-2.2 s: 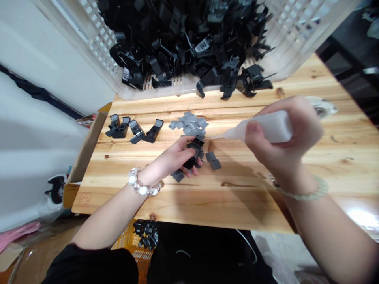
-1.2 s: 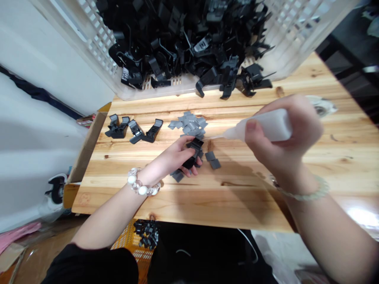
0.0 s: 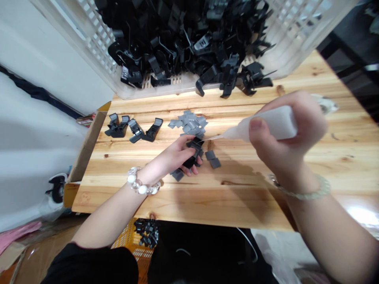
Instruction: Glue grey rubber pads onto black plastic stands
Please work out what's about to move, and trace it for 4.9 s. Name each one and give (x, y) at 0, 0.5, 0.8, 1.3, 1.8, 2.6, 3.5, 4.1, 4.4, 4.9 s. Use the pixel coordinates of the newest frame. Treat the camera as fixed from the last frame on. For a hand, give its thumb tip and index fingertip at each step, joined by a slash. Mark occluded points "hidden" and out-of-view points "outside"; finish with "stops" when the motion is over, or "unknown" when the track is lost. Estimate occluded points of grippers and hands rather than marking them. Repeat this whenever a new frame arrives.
white glue bottle with long nozzle: (268, 125) (266, 127) (267, 128) (265, 128) (269, 127) (266, 129) (263, 106) (259, 108) (261, 108) (273, 102)
black plastic stand: (194, 152) (194, 152) (194, 152) (194, 152) (194, 152) (193, 152) (193, 140) (191, 137) stops
left hand: (196, 149)/(198, 138) (196, 149)/(199, 138) (196, 149)/(198, 138) (195, 150)/(197, 138) (195, 150)/(197, 138) (195, 150)/(197, 137) (196, 142)/(199, 137) (195, 140)/(198, 137) stops
right hand: (250, 122)/(262, 124) (248, 125)/(258, 126) (248, 124)/(257, 125) (247, 125)/(257, 126) (248, 124)/(259, 126) (248, 126)/(258, 126) (268, 93)/(275, 103) (260, 96)/(268, 108) (260, 94)/(267, 108) (276, 90)/(280, 98)

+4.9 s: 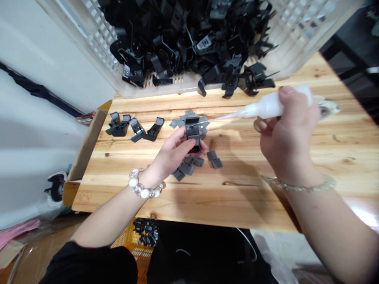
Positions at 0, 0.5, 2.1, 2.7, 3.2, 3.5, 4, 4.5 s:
white glue bottle with long nozzle: (277, 103) (275, 104) (278, 109) (278, 92) (237, 124) (221, 136) (235, 125) (220, 138)
black plastic stand: (193, 135) (193, 135) (193, 137) (193, 138) (197, 143) (198, 146) stops
left hand: (197, 139)/(200, 136) (197, 140)/(201, 138) (195, 137)/(199, 137) (194, 139)/(199, 137) (200, 144)/(202, 145) (202, 147)/(203, 147) (202, 152)/(204, 149) (203, 154)/(204, 150)
right hand: (280, 90)/(284, 99) (277, 93)/(282, 101) (276, 101)/(274, 103) (291, 81)/(285, 90) (216, 134)/(219, 135) (207, 145)/(208, 142) (214, 133)/(217, 134) (210, 142)/(210, 141)

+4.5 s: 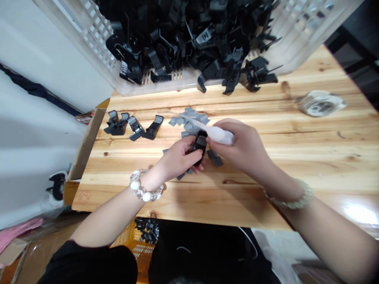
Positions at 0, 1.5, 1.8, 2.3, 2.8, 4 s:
white glue bottle with long nozzle: (220, 136) (216, 140) (216, 140) (216, 140) (225, 127) (229, 127)
black plastic stand: (200, 147) (200, 150) (199, 150) (201, 151) (204, 152) (205, 158)
right hand: (211, 140)/(210, 138) (213, 142)/(209, 140) (212, 142)/(208, 139) (210, 141)/(210, 139) (206, 143)/(214, 137) (205, 149)/(219, 141)

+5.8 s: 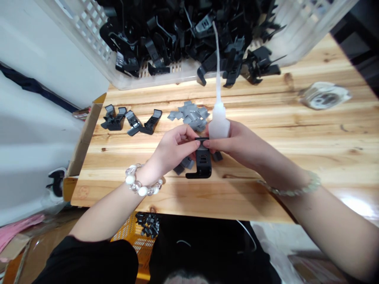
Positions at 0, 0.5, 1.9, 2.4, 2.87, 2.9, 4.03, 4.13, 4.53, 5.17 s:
white glue bottle with long nozzle: (219, 125) (219, 125) (235, 111) (236, 111) (232, 115) (232, 115) (233, 113) (234, 114) (231, 114) (228, 117)
black plastic stand: (203, 159) (202, 160) (161, 118) (141, 100) stops
black plastic stand: (134, 123) (134, 123) (134, 123) (134, 123) (134, 123) (134, 123) (134, 123) (134, 123) (129, 117) (111, 139)
black plastic stand: (152, 122) (152, 122) (152, 122) (152, 122) (152, 122) (152, 122) (152, 122) (152, 122) (150, 122) (117, 134)
grey rubber pad: (202, 144) (202, 145) (160, 101) (142, 91) stops
left hand: (201, 143)/(195, 142) (201, 145)/(196, 143) (160, 102)/(155, 102) (132, 79)/(131, 79) (124, 121)/(115, 112) (124, 121)/(115, 112) unknown
right hand: (202, 144)/(207, 137) (203, 145)/(209, 137) (214, 125)/(220, 124) (218, 123)/(222, 123) (216, 128)/(222, 123) (216, 128)/(222, 123) (214, 126)/(219, 127) (213, 127)/(218, 127) stops

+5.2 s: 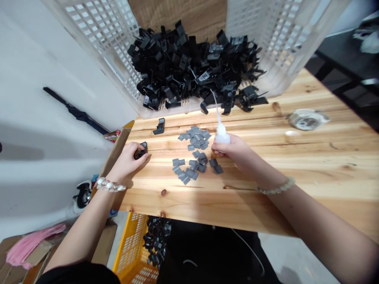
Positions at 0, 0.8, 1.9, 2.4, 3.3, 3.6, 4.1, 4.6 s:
white glue bottle with long nozzle: (222, 138) (223, 136) (219, 140) (238, 125) (233, 129) (255, 118) (260, 116) (227, 133)
black plastic stand: (160, 127) (160, 151) stops
black plastic stand: (205, 106) (205, 106) (205, 106) (204, 106) (220, 153) (229, 150) (214, 123) (197, 139)
grey rubber pad: (162, 121) (162, 144) stops
grey rubber pad: hidden hidden (203, 148) (220, 133) (219, 137) (239, 124) (244, 127) (210, 146)
left hand: (148, 153)/(145, 150) (167, 158)/(167, 151) (197, 152)/(204, 144) (203, 114)/(202, 104) (207, 148)/(206, 146) (227, 159)/(226, 148) (226, 136)/(221, 139) (203, 155)/(207, 150)
right hand: (212, 147)/(216, 145) (214, 144)/(217, 142) (205, 152)/(209, 149) (221, 134)/(226, 131) (220, 138)/(225, 134) (240, 125)/(244, 119) (241, 128)/(244, 117) (211, 143)/(215, 141)

